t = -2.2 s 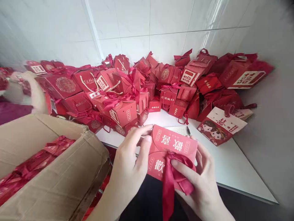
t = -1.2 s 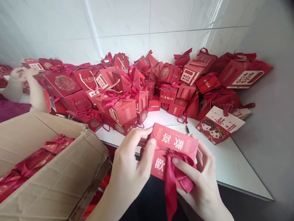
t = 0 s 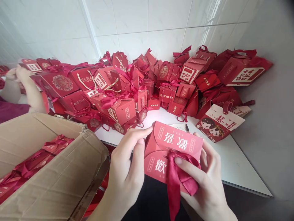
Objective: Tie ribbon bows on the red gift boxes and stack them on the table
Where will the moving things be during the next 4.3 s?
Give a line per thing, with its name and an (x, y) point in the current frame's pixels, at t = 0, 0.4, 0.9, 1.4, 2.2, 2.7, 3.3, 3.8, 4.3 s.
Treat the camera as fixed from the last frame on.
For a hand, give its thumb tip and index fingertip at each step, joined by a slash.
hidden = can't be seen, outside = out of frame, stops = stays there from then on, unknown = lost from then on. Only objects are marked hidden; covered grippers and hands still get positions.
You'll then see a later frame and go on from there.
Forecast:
red gift box with white characters and red cord: (172, 153) (175, 153) (174, 154) (175, 154) (169, 152) (158, 132) (98, 147) (20, 194) (66, 168)
left hand: (142, 140)/(153, 130) (141, 155)/(156, 127) unknown
right hand: (172, 170)/(173, 158) (172, 170)/(178, 158) (172, 170)/(179, 159) (172, 171)/(178, 159) (171, 168)/(197, 141) (167, 119)/(154, 126) (102, 133)/(94, 147) (57, 155)/(33, 182) (75, 147)/(59, 166)

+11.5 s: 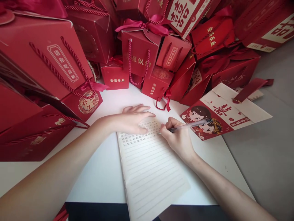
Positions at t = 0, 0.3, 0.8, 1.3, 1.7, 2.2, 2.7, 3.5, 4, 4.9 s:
red gift box with cream rope handles: hidden hidden hidden hidden hidden hidden hidden outside (158, 94) (157, 106)
black and clear pen: (188, 125) (188, 126) (191, 126) (191, 138) (180, 148) stops
left hand: (146, 131)/(155, 117) (146, 131)/(155, 117) (146, 131)/(155, 117) (145, 133)/(155, 118) (148, 120)/(153, 116) unknown
right hand: (163, 126)/(173, 133) (163, 127)/(173, 133) (164, 127)/(174, 133) (175, 119)/(172, 118) (170, 122)/(164, 121) (163, 128)/(159, 134) (162, 127)/(157, 132) (170, 119)/(165, 124) (175, 104)/(175, 86) (174, 107)/(171, 96)

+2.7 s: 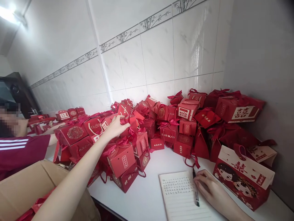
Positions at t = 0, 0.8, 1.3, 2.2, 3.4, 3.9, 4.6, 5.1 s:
red gift box with cream rope handles: (126, 120) (176, 127) (185, 152) (187, 161) (187, 164) (187, 160) (186, 157) (186, 156)
left hand: (129, 124)/(123, 117) (165, 128)/(164, 126) (182, 155)/(179, 148) (182, 159)/(179, 153) (183, 164)/(178, 154) (179, 155)/(180, 158) (175, 152)/(172, 154) (173, 151)/(170, 153)
right hand: (195, 179)/(194, 186) (200, 172)/(199, 178) (195, 159)/(193, 147) (196, 161)/(194, 153) (200, 159)/(205, 173) (196, 161)/(202, 170) (204, 154)/(206, 159) (210, 152)/(211, 158)

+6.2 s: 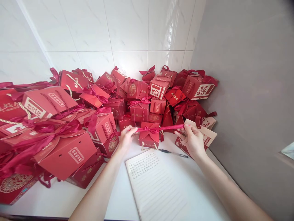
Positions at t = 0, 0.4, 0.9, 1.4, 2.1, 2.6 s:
left hand: (138, 129)/(134, 132) (137, 129)/(132, 132) (136, 127)/(132, 132) (135, 127)/(131, 131) (130, 125)/(126, 129) (128, 124)/(125, 128)

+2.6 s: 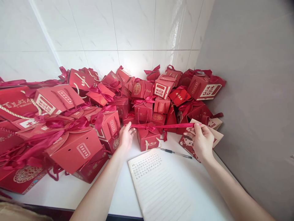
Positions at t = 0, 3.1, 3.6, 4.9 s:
red gift box with cream rope handles: (149, 137) (151, 179) (159, 192) (158, 196)
left hand: (132, 123)/(129, 126) (117, 165)/(115, 171) (78, 217)/outside (153, 179)/(150, 184)
right hand: (196, 122)/(194, 127) (165, 154)/(160, 153) (177, 153)/(171, 153) (158, 175)/(158, 180)

